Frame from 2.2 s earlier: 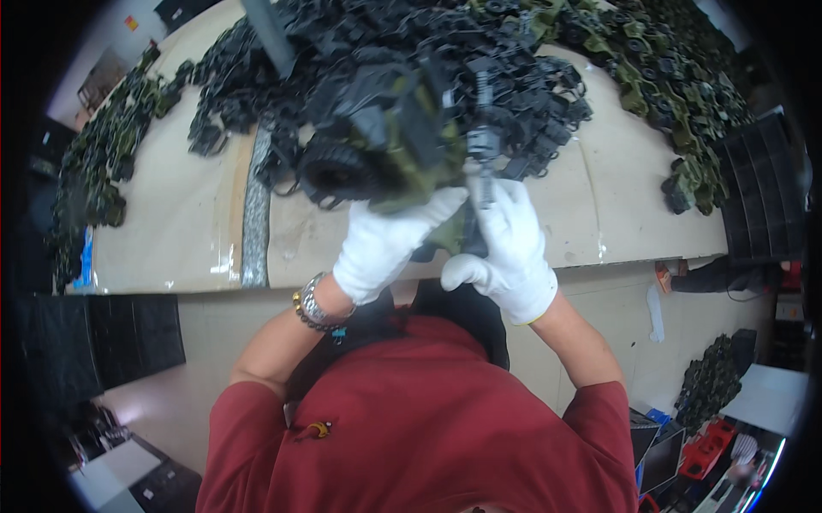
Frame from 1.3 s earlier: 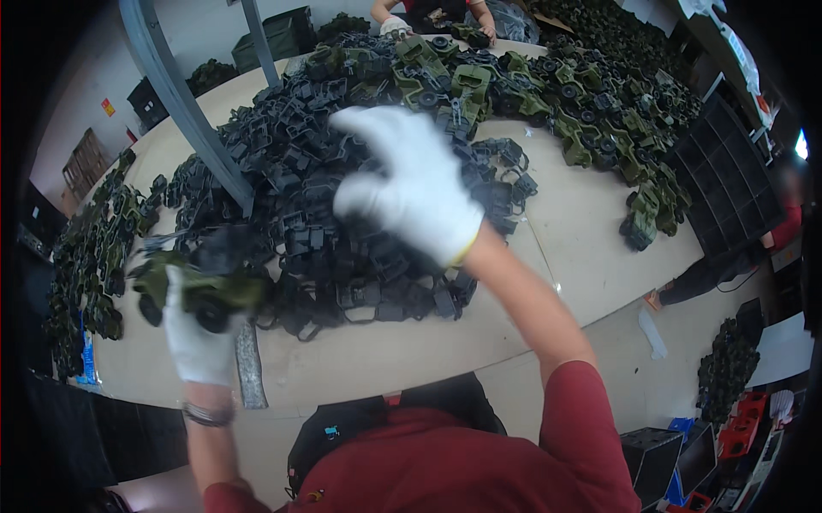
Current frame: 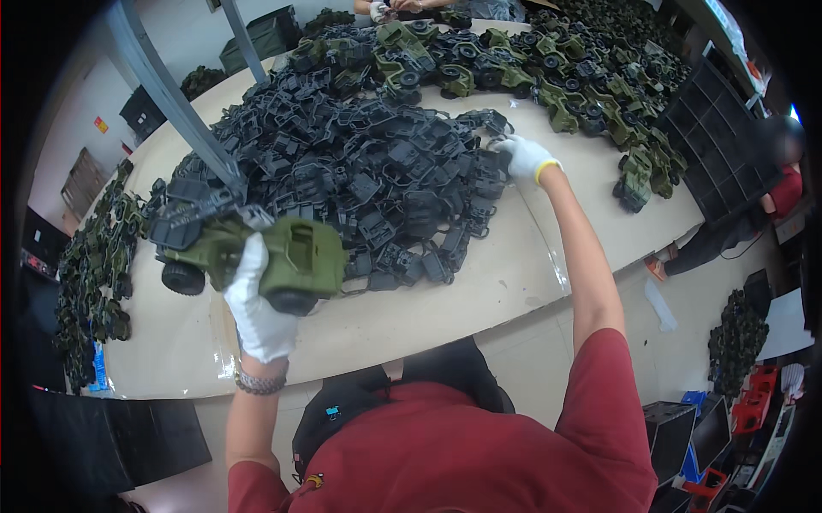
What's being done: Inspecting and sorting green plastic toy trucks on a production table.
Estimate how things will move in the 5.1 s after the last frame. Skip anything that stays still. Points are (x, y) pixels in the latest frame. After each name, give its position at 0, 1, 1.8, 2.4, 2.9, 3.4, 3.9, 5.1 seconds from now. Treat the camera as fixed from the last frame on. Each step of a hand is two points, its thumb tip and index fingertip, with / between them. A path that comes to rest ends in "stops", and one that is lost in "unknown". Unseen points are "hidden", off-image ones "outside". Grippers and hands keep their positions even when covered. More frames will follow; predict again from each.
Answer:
green toy truck: (250, 254) (297, 261) (296, 278) (118, 241) hidden hidden hidden hidden
green toy truck: hidden hidden hidden (421, 68) (427, 63) (444, 77) (348, 255) (327, 264)
black plastic seat part: (495, 156) (394, 287) (343, 255) hidden hidden hidden hidden hidden
black plastic seat part: hidden (493, 175) (493, 175) (493, 175) (493, 175) (493, 175) (493, 175) (455, 253)
left hand: (248, 242)/(261, 222) (340, 272)/(328, 246) (378, 298)/(339, 251) (89, 251)/(97, 252) (217, 248)/(209, 233) (402, 214)/(421, 205) (323, 241)/(370, 219) (333, 266)/(343, 242)
right hand: (510, 158)/(499, 144) (389, 326)/(374, 249) (333, 333)/(325, 264) (442, 86)/(461, 65) (462, 88)/(474, 63) (522, 140)/(512, 101) (463, 278)/(436, 261) (450, 275)/(444, 213)

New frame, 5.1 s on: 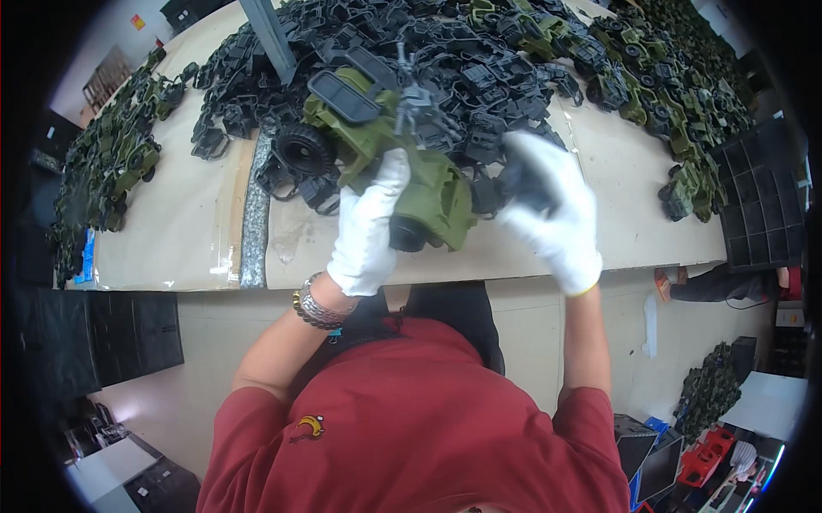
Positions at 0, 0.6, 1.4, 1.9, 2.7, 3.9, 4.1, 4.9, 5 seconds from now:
green toy truck: (379, 156) (364, 154) (324, 144) (141, 134) hidden hidden hidden hidden hidden
green toy truck: hidden hidden hidden (574, 45) (622, 94) (315, 239) (309, 232) (285, 220) (285, 223)
green toy truck: hidden hidden hidden hidden hidden (648, 92) (640, 96) (619, 54) (573, 43)
black plastic seat part: (524, 183) (449, 219) hidden hidden hidden hidden hidden hidden hidden
left hand: (394, 154)/(405, 137) (398, 181)/(406, 167) (303, 141)/(350, 125) (110, 133)/(129, 128) (358, 89)/(364, 65) (284, 241)/(372, 197) (243, 251)/(348, 209) (251, 212)/(321, 180) (252, 215)/(318, 182)
right hand: (508, 205)/(520, 142) (433, 274)/(444, 181) (377, 213)/(393, 95) (571, 68)/(596, 40) (640, 140)/(668, 97) (612, 155)/(619, 131) (633, 108)/(643, 107) (646, 78)/(645, 85) (618, 74)/(621, 82)

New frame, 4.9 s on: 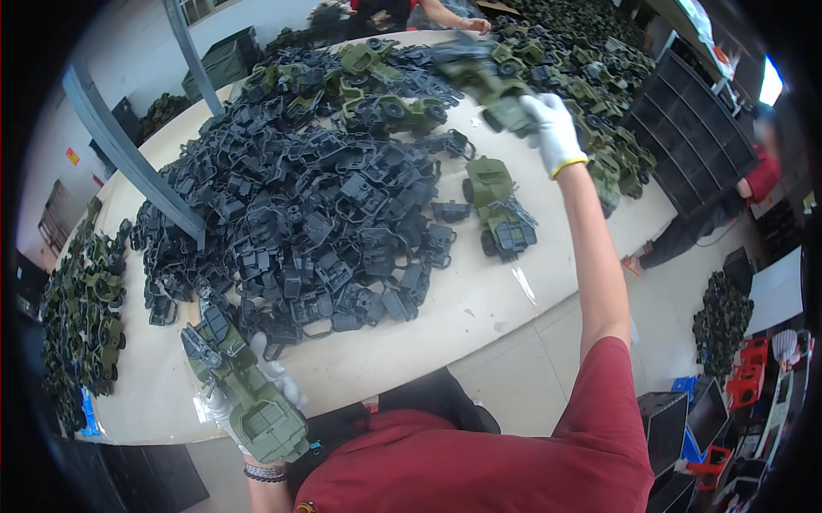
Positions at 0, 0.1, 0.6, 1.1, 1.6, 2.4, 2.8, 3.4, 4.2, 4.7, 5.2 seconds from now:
green toy truck: (242, 382) (242, 386) (253, 394) (266, 358) (301, 349) (299, 358) (299, 352) (292, 353) (300, 348) (291, 345) (289, 351)
green toy truck: (491, 87) (436, 107) (442, 179) (431, 195) stops
black plastic seat part: hidden hidden hidden hidden hidden (471, 292) (482, 278) (377, 375) (376, 385) (372, 382) (363, 383)
left hand: (213, 384)/(258, 338) (214, 387)/(256, 341) (199, 405)/(249, 355) (227, 353)/(261, 320) (261, 337)/(293, 307) (281, 352)/(310, 326) (288, 350)/(316, 325) (312, 359)/(315, 334) (329, 362)/(325, 338) (334, 362)/(309, 334) (316, 369)/(315, 342)
right hand: (523, 100)/(527, 105) (489, 117)/(497, 121) (466, 171)/(480, 162) (418, 214)/(428, 211) (465, 280)/(468, 279) (468, 274)/(472, 273) (467, 293)/(474, 252) (365, 413)/(355, 345) (371, 421)/(350, 353) (367, 430)/(344, 324) (365, 435)/(329, 319)

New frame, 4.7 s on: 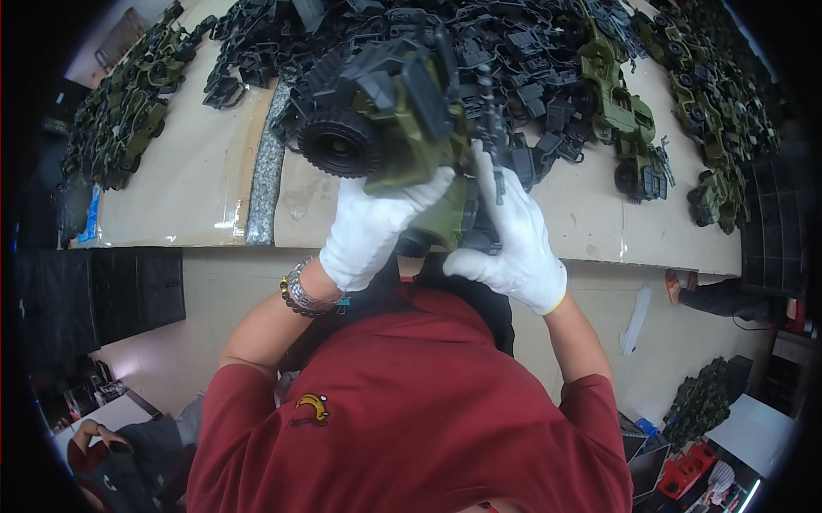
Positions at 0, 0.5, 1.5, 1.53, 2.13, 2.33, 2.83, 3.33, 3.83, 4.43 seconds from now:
green toy truck: (398, 141) (399, 143) (132, 81) (138, 78) hidden hidden hidden hidden hidden hidden
green toy truck: (606, 83) (606, 83) (598, 66) (599, 67) (459, 115) (417, 136) (402, 153) (419, 157) (423, 134) (419, 144)
black plastic seat part: hidden hidden hidden hidden hidden hidden (560, 189) (565, 203) (509, 207) (501, 224)
left hand: (441, 183)/(424, 141) (420, 179)/(430, 151) (104, 103)/(134, 93) (86, 109)/(116, 98) (451, 88)/(474, 89) (416, 114)/(447, 111) (387, 120)/(425, 117) (411, 135)/(441, 131) (447, 152)/(459, 149) (451, 164)/(456, 155)
right hand: (438, 282)/(476, 146) (435, 286)/(473, 127) (572, 104)/(628, 83) (577, 102)/(626, 82) (498, 202)/(522, 118) (609, 116)/(606, 107) (560, 177)/(553, 170) (539, 211)/(567, 177) (484, 232)/(505, 171) (476, 252)/(494, 196)

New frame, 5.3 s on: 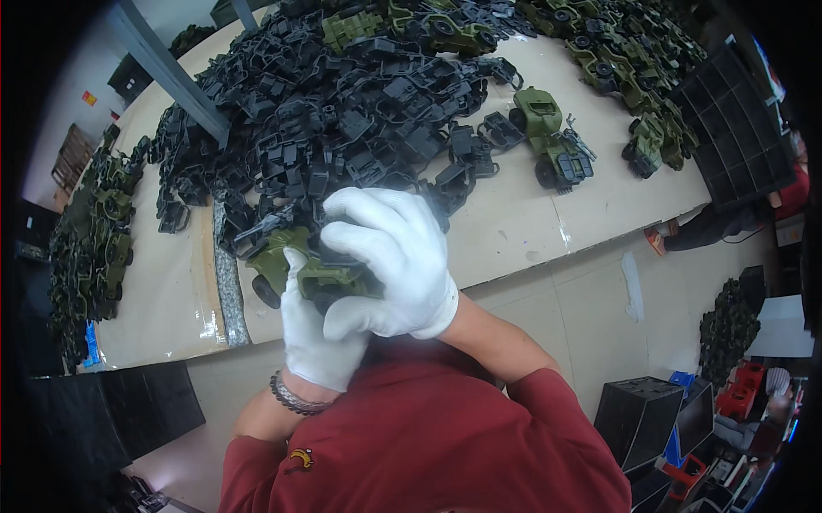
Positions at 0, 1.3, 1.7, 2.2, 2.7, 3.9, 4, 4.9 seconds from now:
green toy truck: (552, 139) (420, 318) (340, 280) (347, 248) (333, 229) (393, 207) (363, 208) (205, 296)
black plastic seat part: (500, 131) (500, 131) (513, 128) (525, 177) (405, 265) hidden hidden hidden
left hand: (358, 281)/(338, 244) (348, 271)/(455, 305) (301, 276)/(389, 247) (322, 241)/(365, 217) (347, 250)/(351, 231) (390, 267)/(379, 233) (359, 244)/(354, 216) (194, 285)/(215, 263)
right hand: (322, 332)/(335, 228) (503, 232)/(470, 164) (515, 133)/(512, 120) (514, 204)/(514, 160) (393, 306)/(390, 221) (401, 310)/(410, 224) (394, 304)/(389, 201) (358, 306)/(344, 225)

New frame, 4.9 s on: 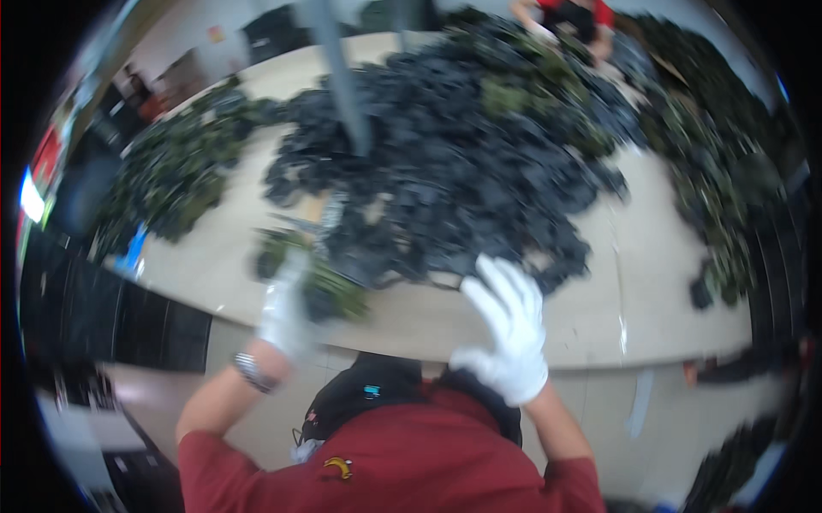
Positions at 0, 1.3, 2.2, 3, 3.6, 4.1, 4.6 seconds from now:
green toy truck: hidden (617, 125) (415, 278) (400, 298) (411, 305) (428, 259) (436, 270)
black plastic seat part: hidden (617, 185) (600, 184) (629, 263) (654, 304) (649, 299) (507, 332)
left hand: (308, 259)/(327, 249) (410, 293)/(408, 273) (429, 291)/(436, 249) (405, 306)/(422, 267) (414, 310)/(435, 271) (441, 268)/(459, 253) (454, 295)/(463, 275)
right hand: (457, 347)/(477, 278) (620, 131)/(632, 114) (608, 190)/(613, 157) (622, 270)/(624, 251) (657, 299)/(671, 287) (640, 302)/(649, 290) (491, 360)/(507, 301)

